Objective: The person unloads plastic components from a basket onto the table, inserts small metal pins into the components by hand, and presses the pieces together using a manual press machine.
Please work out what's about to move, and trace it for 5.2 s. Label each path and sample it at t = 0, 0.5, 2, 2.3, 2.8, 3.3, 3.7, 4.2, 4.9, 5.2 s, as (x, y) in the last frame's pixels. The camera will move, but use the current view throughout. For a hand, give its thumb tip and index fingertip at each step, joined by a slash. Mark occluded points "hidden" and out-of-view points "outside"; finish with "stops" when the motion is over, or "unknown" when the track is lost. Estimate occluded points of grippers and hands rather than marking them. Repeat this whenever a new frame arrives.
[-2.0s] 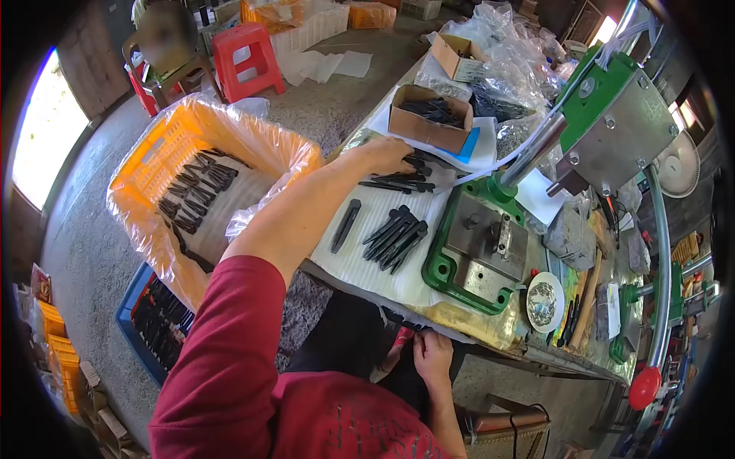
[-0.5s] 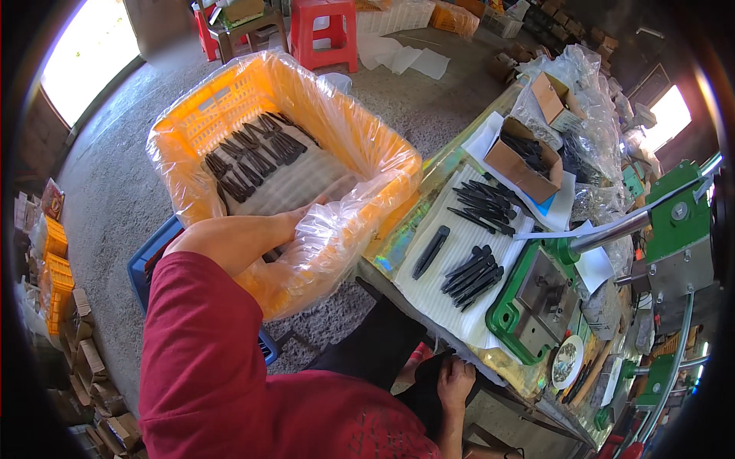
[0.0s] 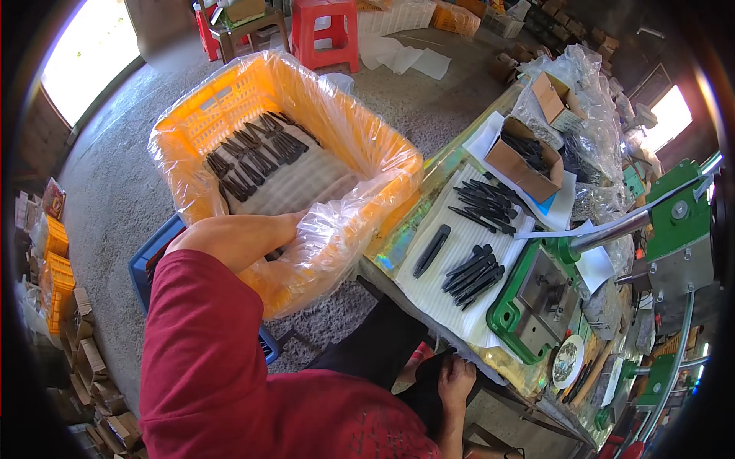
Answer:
bunch of black plastic components: hidden hidden hidden hidden hidden hidden hidden hidden (298, 135) (457, 170)

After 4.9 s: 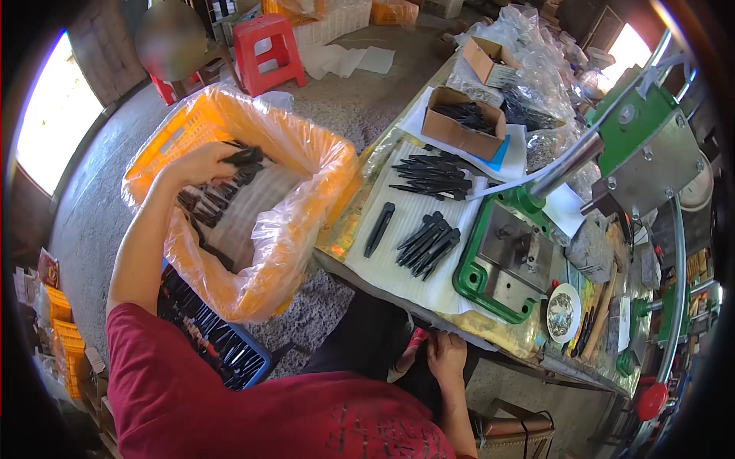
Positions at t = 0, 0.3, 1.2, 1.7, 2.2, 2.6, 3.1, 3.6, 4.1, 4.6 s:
bunch of black plastic components: (242, 155) (387, 149) (451, 180) (446, 188) stops
left hand: (236, 175)/(237, 176) (374, 161)/(371, 154) (444, 189)/(440, 171) (372, 153)/(368, 138) (233, 275)/(231, 267) (232, 274)/(235, 268) (231, 271)/(234, 268) (234, 270)/(236, 264) (227, 274)/(227, 267) (224, 280)/(227, 272)

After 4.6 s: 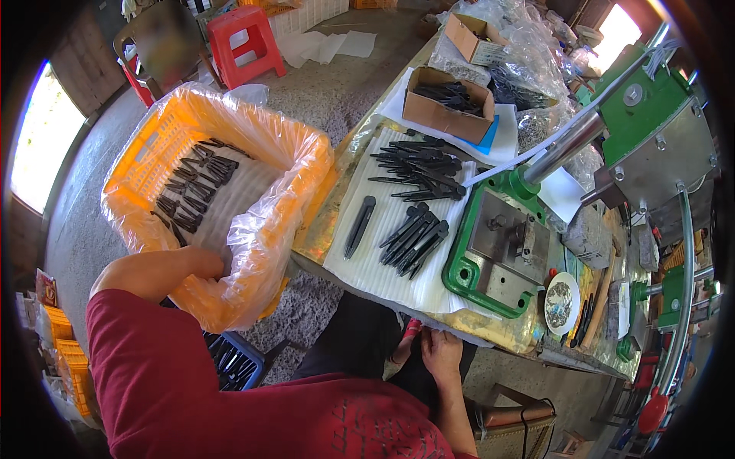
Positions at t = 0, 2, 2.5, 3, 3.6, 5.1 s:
black plastic component: hidden (213, 260) (215, 243) (215, 213) (278, 132) hidden
left hand: (211, 285)/(214, 277) (222, 261)/(228, 261) (231, 235)/(238, 233) (230, 198)/(233, 195) (305, 114)/(305, 116) (461, 172)/(464, 164)

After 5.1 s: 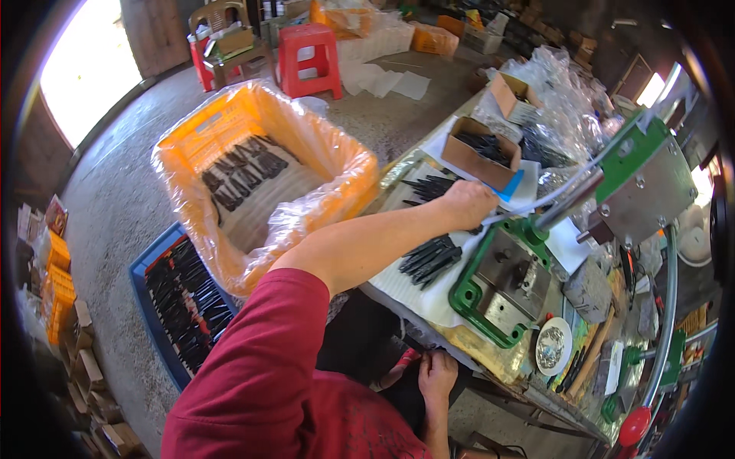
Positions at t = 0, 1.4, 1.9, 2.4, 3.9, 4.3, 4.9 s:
left hand: (481, 211)/(485, 205) (381, 357)/(378, 353) stops

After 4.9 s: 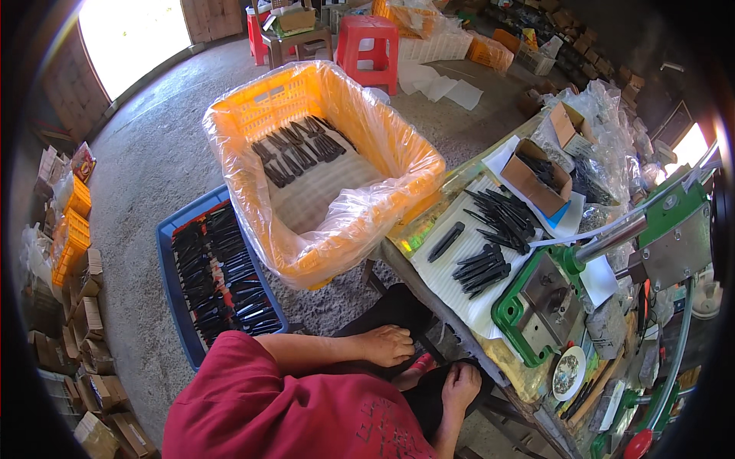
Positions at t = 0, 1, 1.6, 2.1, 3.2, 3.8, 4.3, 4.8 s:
black plastic component with round head: hidden hidden hidden hidden hidden hidden (482, 359) (459, 390)
left hand: (407, 358)/(405, 353) (408, 357)/(406, 353) (407, 356)/(406, 352) (407, 355)/(407, 351) (504, 224)/(506, 219) (506, 218)/(509, 215) (471, 349)/(485, 342) (444, 388)/(447, 379)
right hand: (456, 366)/(459, 367) (456, 366)/(459, 367) (457, 366)/(459, 367) (456, 365)/(459, 367) (453, 365)/(456, 366) (452, 364)/(455, 365) (474, 385)/(486, 370) (461, 387)/(468, 382)

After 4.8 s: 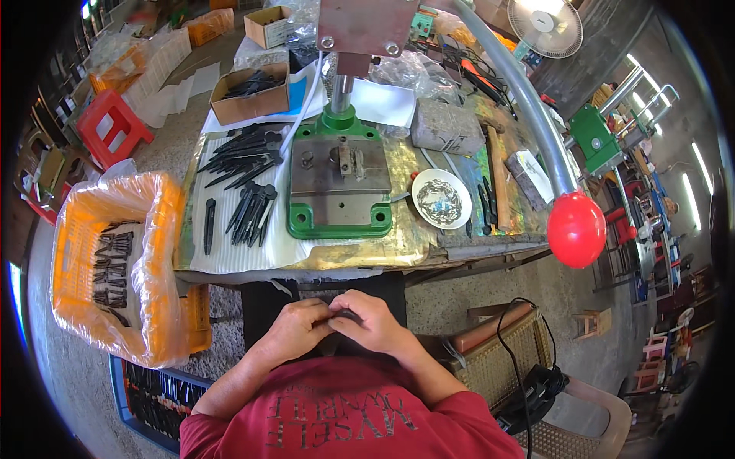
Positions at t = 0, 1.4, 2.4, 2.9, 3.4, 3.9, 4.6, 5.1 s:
black plastic component with round head: (347, 314) (324, 327) (341, 263) (339, 259) (339, 263) (342, 271) (327, 267) (318, 279)
left hand: (336, 324)/(331, 316) (329, 340)/(329, 336) (353, 281)/(356, 278) (351, 275)/(354, 274) (348, 278)/(350, 281) (347, 291)/(351, 290) (335, 288)/(337, 291) (327, 298)/(327, 302)
right hand: (340, 314)/(342, 304) (449, 198)/(450, 195) (371, 261)/(381, 241) (360, 270)/(372, 254) (358, 275)/(364, 263) (354, 285)/(352, 278) (359, 280)/(358, 272) (456, 203)/(456, 198)

